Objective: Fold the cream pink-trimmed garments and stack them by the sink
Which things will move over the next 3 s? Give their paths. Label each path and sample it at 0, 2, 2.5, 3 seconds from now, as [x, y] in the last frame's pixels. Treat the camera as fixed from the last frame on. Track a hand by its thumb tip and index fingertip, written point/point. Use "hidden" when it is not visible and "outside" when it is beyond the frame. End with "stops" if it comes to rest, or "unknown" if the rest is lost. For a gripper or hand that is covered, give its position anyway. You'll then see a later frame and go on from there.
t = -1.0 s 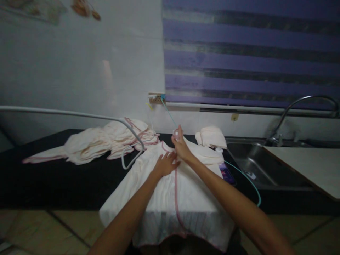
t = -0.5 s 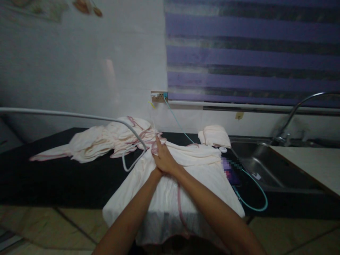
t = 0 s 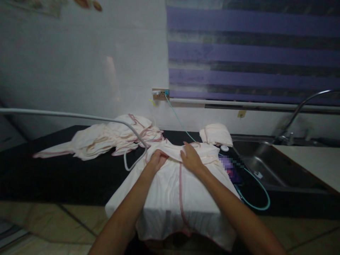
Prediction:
cream pink-trimmed garment: [175, 191] [178, 193] [179, 192] [182, 192]
left hand: [168, 152]/[170, 146] [6, 181]/[32, 170] unknown
right hand: [178, 151]/[180, 141] [179, 168]/[176, 160] [180, 167]/[178, 157] [162, 158]/[159, 155]

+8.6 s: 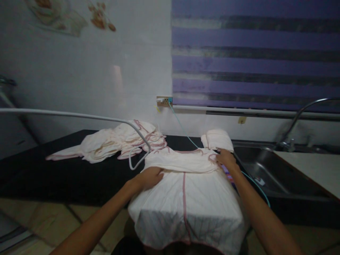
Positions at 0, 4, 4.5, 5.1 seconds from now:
cream pink-trimmed garment: [185, 191] hidden hidden [170, 193]

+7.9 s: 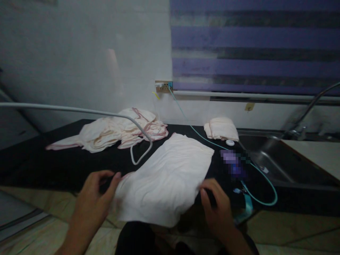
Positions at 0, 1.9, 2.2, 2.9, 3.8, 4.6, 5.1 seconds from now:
cream pink-trimmed garment: [165, 181] hidden hidden [179, 204] [183, 167] [181, 179] [181, 189]

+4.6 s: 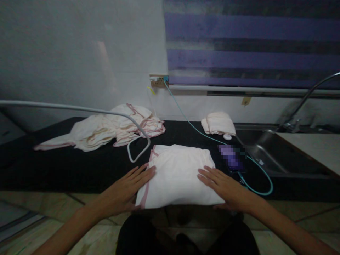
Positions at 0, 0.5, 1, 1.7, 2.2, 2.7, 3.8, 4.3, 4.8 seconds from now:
cream pink-trimmed garment: [180, 176] [179, 185] [187, 189] [185, 192] [185, 192] [186, 191] [223, 139] [219, 123] [218, 122]
left hand: [136, 201]/[155, 173] [147, 206]/[167, 193] [174, 158]/[176, 161] [176, 172]/[174, 167] [175, 173]/[174, 170] [175, 173]/[174, 172] [210, 121]/[212, 125] [218, 114]/[216, 110] [210, 127]/[211, 123]
right hand: [218, 210]/[198, 178] [211, 213]/[192, 200] [203, 152]/[200, 158] [197, 171]/[204, 178] [198, 170]/[197, 174] [199, 169]/[194, 163] [236, 118]/[234, 120] [222, 115]/[224, 108] unknown

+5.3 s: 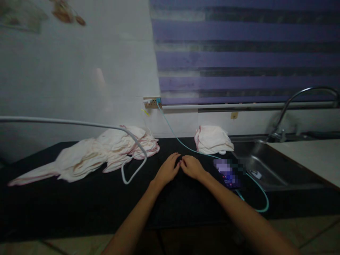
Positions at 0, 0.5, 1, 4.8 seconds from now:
cream pink-trimmed garment: [81, 159] [81, 159] [81, 159] [111, 163]
left hand: [179, 164]/[181, 157] [180, 170]/[180, 164] [179, 171]/[179, 164] [129, 154]/[128, 158]
right hand: [181, 163]/[181, 164] [183, 169]/[185, 173] [183, 169]/[185, 173] [179, 165]/[176, 171]

